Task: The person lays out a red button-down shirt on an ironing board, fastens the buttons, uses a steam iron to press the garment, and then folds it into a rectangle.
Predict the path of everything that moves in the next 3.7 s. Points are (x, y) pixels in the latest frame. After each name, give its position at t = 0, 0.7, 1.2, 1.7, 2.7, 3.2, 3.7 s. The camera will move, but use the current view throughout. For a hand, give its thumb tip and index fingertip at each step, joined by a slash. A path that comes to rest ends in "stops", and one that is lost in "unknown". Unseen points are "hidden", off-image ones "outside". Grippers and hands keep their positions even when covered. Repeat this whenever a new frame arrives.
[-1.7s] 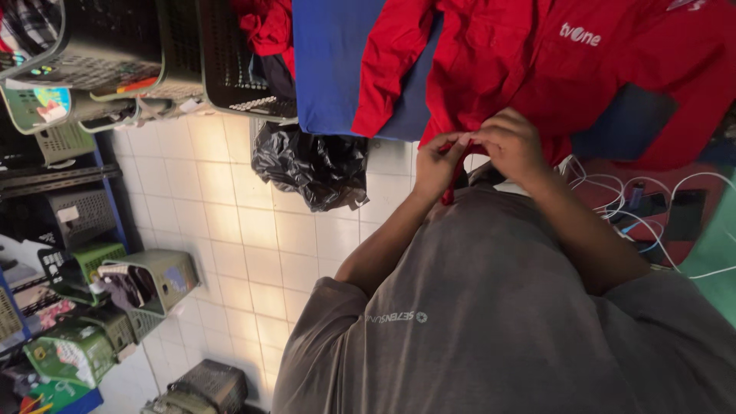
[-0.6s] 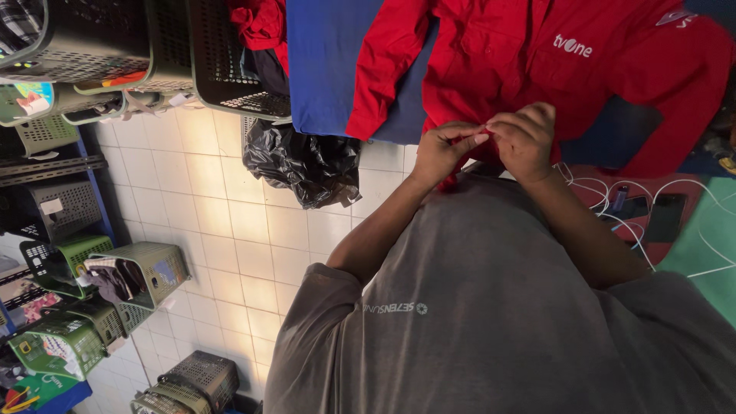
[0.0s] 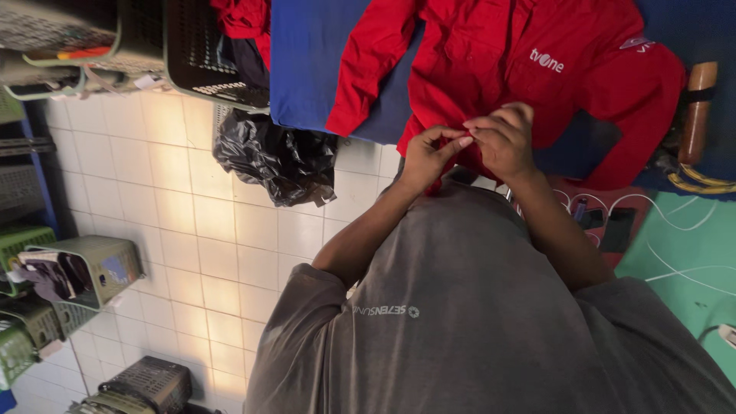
red button-down shirt: (503, 75) (502, 71) (503, 82) (493, 92) (510, 113) (471, 119) (572, 163)
left hand: (465, 143)/(464, 138) (475, 132)/(472, 113) (465, 116)/(454, 110) (399, 135)/(401, 111) (474, 32)/outside (389, 69)/(392, 69) (300, 11)/(261, 0)
right hand: (470, 131)/(472, 133) (482, 123)/(481, 120) (483, 124)/(486, 118) (525, 133)/(530, 129) (685, 90)/(722, 70) (573, 52)/(590, 43) outside

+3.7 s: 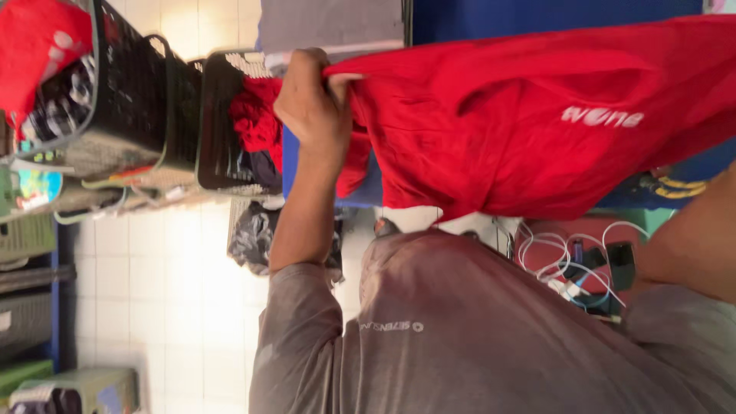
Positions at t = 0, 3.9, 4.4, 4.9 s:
red button-down shirt: (517, 127) (463, 152) (460, 164) (465, 157)
left hand: (343, 70)/(324, 63) (345, 205)/(333, 211) (344, 205)/(332, 202) (343, 147)/(329, 139)
right hand: (684, 120)/(657, 93) (540, 187)/(555, 183) (560, 210)/(571, 211) (549, 157)/(536, 148)

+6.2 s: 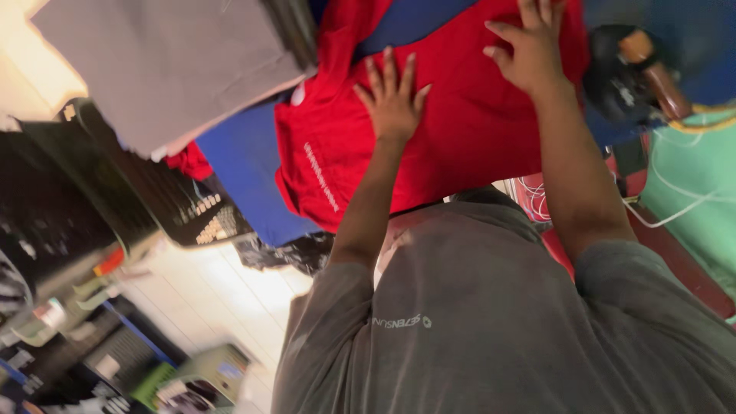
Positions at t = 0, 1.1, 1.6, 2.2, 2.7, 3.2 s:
red button-down shirt: (437, 115) (450, 113) (459, 130) (469, 135) (476, 130) (475, 131)
black steam iron with wooden handle: (633, 78) (713, 73) outside stops
left hand: (426, 88)/(408, 55) (383, 118)/(349, 99) (388, 125)/(376, 105) (414, 170)/(395, 144) (414, 155)/(403, 146) (412, 157)/(401, 146)
right hand: (493, 46)/(499, 9) (691, 84)/(722, 64) (583, 123)/(601, 112) (625, 121)/(634, 117) (618, 117)/(628, 113) (601, 90)/(622, 72)

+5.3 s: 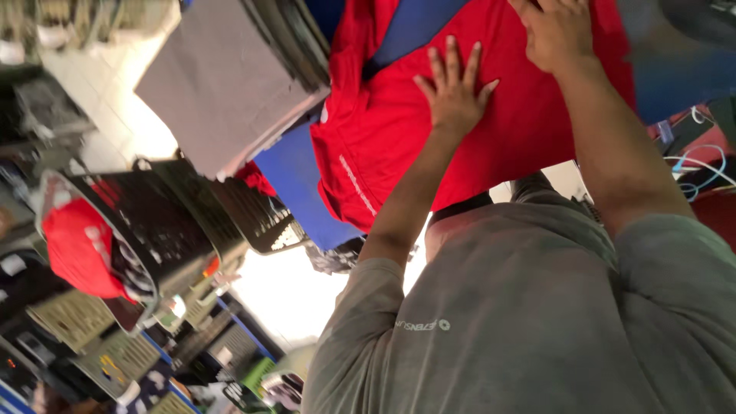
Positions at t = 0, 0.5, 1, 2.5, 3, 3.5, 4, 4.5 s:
red button-down shirt: (471, 115) (453, 115) stops
black steam iron with wooden handle: (704, 20) hidden hidden (453, 107) (428, 115) (397, 141) (375, 177) (352, 196)
left hand: (496, 85)/(475, 43) (473, 79)/(447, 45) (501, 106)/(514, 79) (395, 194)/(379, 189) (374, 132)/(360, 126) (352, 161)/(341, 157) (343, 190)/(344, 191) (353, 206)/(353, 205)
right hand: (528, 21)/(518, 1) (552, 110)/(551, 92) (575, 120)/(583, 90) (496, 58)/(488, 48) (469, 57)/(458, 44) (433, 81)/(421, 73) (410, 116)/(400, 111) (387, 138)/(373, 136)

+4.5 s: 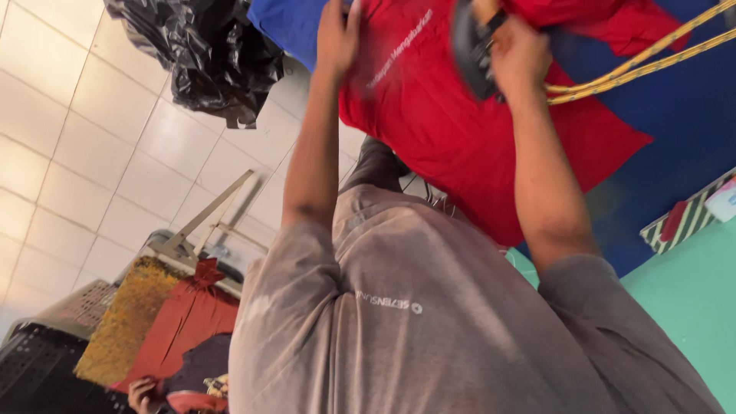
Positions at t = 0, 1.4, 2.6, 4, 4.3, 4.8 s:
black steam iron with wooden handle: (481, 46) (429, 86) (601, 172) (596, 82) (541, 108) (581, 81)
left hand: (355, 1)/outside (314, 131)/(314, 123) (490, 19)/(488, 7) (428, 49)/(426, 31) (393, 68)/(391, 53) (367, 71)/(364, 46)
right hand: (495, 46)/(497, 24) (444, 83)/(435, 55) (588, 180)/(598, 169) (589, 91)/(598, 88) (539, 119)/(538, 117) (588, 83)/(603, 73)

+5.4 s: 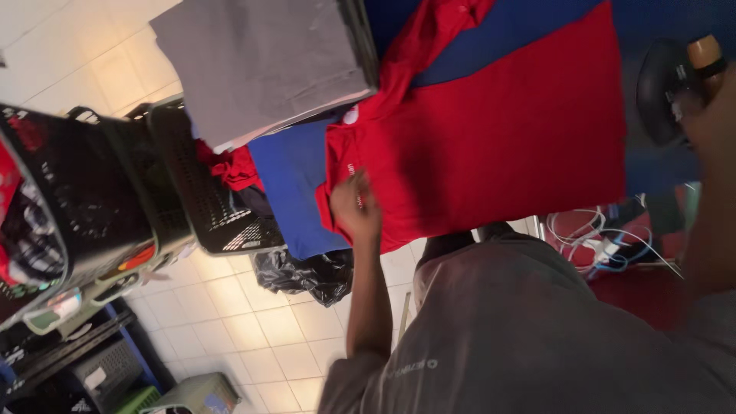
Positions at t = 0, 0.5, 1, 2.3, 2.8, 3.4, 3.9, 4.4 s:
red button-down shirt: (483, 149) (471, 145) (460, 167) (463, 163) (463, 169) (447, 163) (437, 163) (438, 179)
black steam iron with wooden handle: (679, 92) (665, 84) (665, 84) (665, 84) hidden hidden hidden hidden
left hand: (364, 185)/(364, 174) (424, 6)/(423, 1) (415, 275)/(413, 266) (328, 172)/(312, 161) (329, 177)/(328, 190) (331, 186)/(286, 201) (326, 191)/(292, 214) (326, 198)/(296, 194)
right hand: (669, 112)/(720, 61) (566, 35)/(572, 16) (566, 149)/(562, 139) (514, 136)/(524, 114) (514, 146)/(518, 124) (511, 152)/(519, 126) (510, 150)/(517, 125) (510, 145)/(519, 122)

